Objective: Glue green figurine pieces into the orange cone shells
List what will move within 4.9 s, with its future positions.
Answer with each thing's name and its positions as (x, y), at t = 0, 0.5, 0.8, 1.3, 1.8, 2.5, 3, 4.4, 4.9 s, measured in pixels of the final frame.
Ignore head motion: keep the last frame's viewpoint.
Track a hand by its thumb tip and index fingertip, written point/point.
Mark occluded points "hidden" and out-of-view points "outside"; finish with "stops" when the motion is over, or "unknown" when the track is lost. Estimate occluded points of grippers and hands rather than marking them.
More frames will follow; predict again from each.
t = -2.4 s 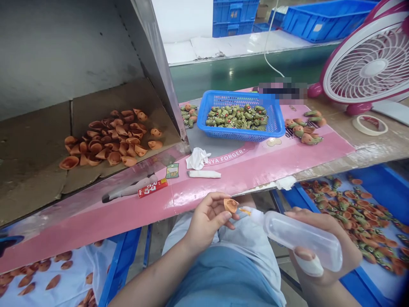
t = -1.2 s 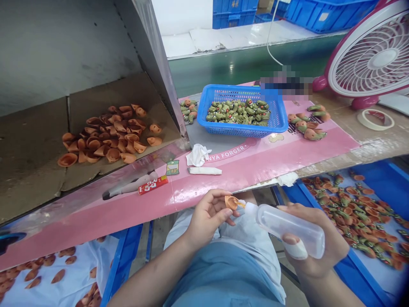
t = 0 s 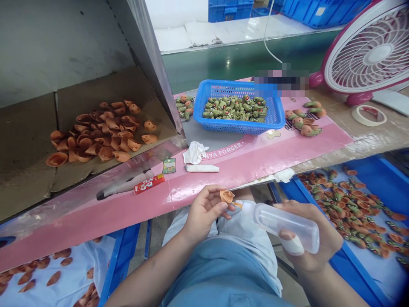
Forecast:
clear plastic glue bottle: (282, 224) (280, 222) (281, 220) (282, 219) (280, 218) (274, 220) (279, 221) (222, 141) (221, 143)
right hand: (278, 229)/(282, 210) (277, 226)/(280, 208) (275, 222)/(280, 206) (276, 221)/(284, 204) (272, 222)/(282, 203) (268, 224)/(275, 206) (273, 224)/(278, 208) (221, 150)/(224, 137) (253, 123)/(249, 115)

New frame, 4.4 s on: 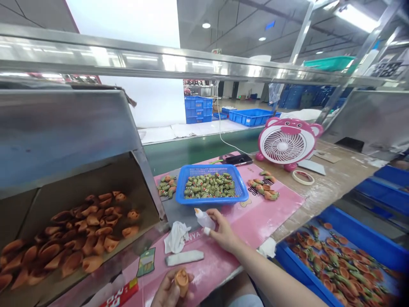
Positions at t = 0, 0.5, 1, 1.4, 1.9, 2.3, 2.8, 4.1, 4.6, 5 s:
orange cone shell: hidden hidden (179, 269) (189, 269) (207, 288) (208, 288) (208, 287) (209, 292) stops
green figurine piece: hidden hidden hidden (215, 228) (213, 285) (213, 284) (214, 285) (211, 293) stops
right hand: (205, 230)/(206, 216) (227, 200)/(223, 193) (214, 174)/(216, 170) (222, 231)/(213, 216) (228, 287)/(212, 281) (227, 290)/(212, 284) (225, 291)/(214, 285) (226, 300)/(208, 289) (225, 302)/(211, 290) (228, 301)/(212, 290)

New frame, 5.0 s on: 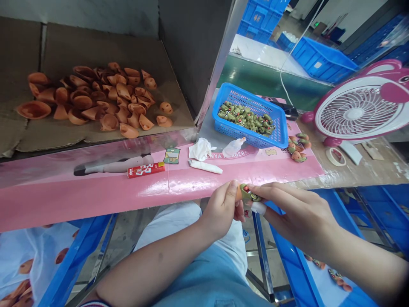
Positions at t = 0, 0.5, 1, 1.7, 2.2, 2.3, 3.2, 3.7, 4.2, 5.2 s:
orange cone shell: (238, 194) (239, 194) (237, 194) (236, 193) (237, 190) (237, 191) (239, 180) (235, 187) (236, 190) (240, 192)
green figurine piece: (249, 194) (249, 194) (248, 193) (246, 193) (248, 191) (249, 192) (252, 180) (250, 188) (251, 191) (254, 195)
left hand: (235, 180)/(243, 202) (235, 180)/(243, 203) (235, 180)/(243, 203) (233, 180)/(240, 201) (233, 179)/(241, 192) (234, 179)/(242, 194) (228, 179)/(234, 176) (234, 183)/(236, 185) (240, 187)/(236, 190) (248, 192)/(235, 196)
right hand: (263, 203)/(252, 191) (261, 204)/(252, 193) (260, 203)/(250, 193) (258, 202)/(249, 192) (259, 201)/(251, 190) (258, 202)/(250, 190) (258, 185)/(254, 179) (253, 193)/(248, 183) (254, 196)/(252, 195) (258, 202)/(256, 199)

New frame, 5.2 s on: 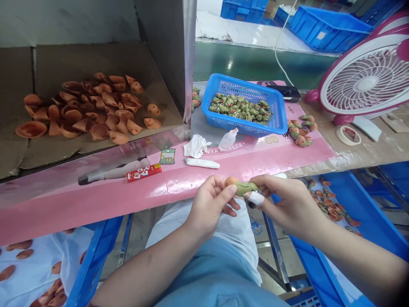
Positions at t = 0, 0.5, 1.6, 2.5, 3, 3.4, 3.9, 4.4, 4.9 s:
orange cone shell: (231, 186) (231, 188) (232, 191) (236, 189) (235, 193) (236, 192) (238, 193) (237, 191) (235, 194)
green figurine piece: (247, 188) (249, 194) (251, 200) (252, 190) (247, 186) (249, 187) (251, 187) (250, 188) (247, 191)
left hand: (238, 185)/(227, 190) (238, 192)/(226, 196) (236, 201)/(228, 198) (224, 187)/(229, 190) (231, 188)/(231, 189) (235, 187)/(233, 188) (237, 186)/(236, 190) (243, 191)/(239, 193) (234, 182)/(236, 200)
right hand: (250, 194)/(249, 192) (257, 202)/(249, 194) (261, 206)/(251, 194) (254, 194)/(254, 200) (251, 191)/(258, 202) (255, 197)/(250, 184) (255, 196)/(251, 184) (256, 199)/(250, 185) (247, 198)/(257, 197)

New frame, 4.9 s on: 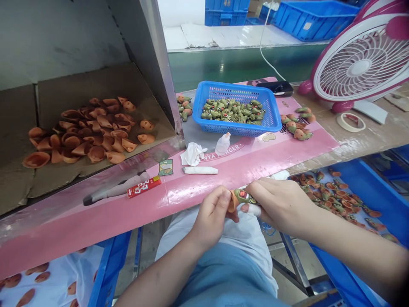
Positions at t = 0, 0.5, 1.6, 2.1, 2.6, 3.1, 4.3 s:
clear plastic glue bottle: (223, 144) (223, 144) (223, 144) (223, 144) (223, 144) (223, 144) (285, 213)
orange cone shell: (232, 201) (235, 202) (238, 204) (233, 199) (229, 195) (207, 182) (214, 188)
green figurine piece: (244, 197) (245, 202) (247, 203) (245, 197) (240, 195) (213, 179) (218, 180)
left hand: (229, 189)/(233, 207) (233, 193)/(237, 211) (235, 194)/(237, 212) (230, 190)/(232, 204) (236, 201)/(229, 196) (212, 185)/(208, 182) (217, 188)/(209, 189)
right hand: (243, 205)/(255, 201) (248, 206)/(259, 213) (250, 207)/(261, 215) (251, 198)/(259, 205) (243, 199)/(252, 199) (228, 154)/(241, 133) (273, 221)/(280, 197)

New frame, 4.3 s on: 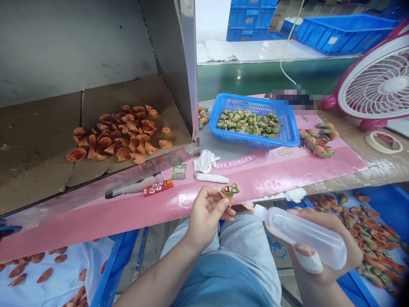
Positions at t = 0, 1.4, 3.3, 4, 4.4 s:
clear plastic glue bottle: (300, 235) (286, 227) (284, 188) (256, 166) (256, 166)
orange cone shell: (226, 197) (231, 200) (203, 181) (221, 194) (232, 205)
green figurine piece: (230, 190) (234, 192) (205, 170) (229, 187) (247, 199)
left hand: (229, 198)/(221, 197) (232, 201)/(224, 199) (204, 180)/(200, 183) (225, 195)/(217, 193) (234, 204)/(230, 205)
right hand: (287, 241)/(295, 216) (278, 232)/(288, 212) (280, 193)/(284, 181) (260, 194)/(278, 172) (253, 207)/(251, 191)

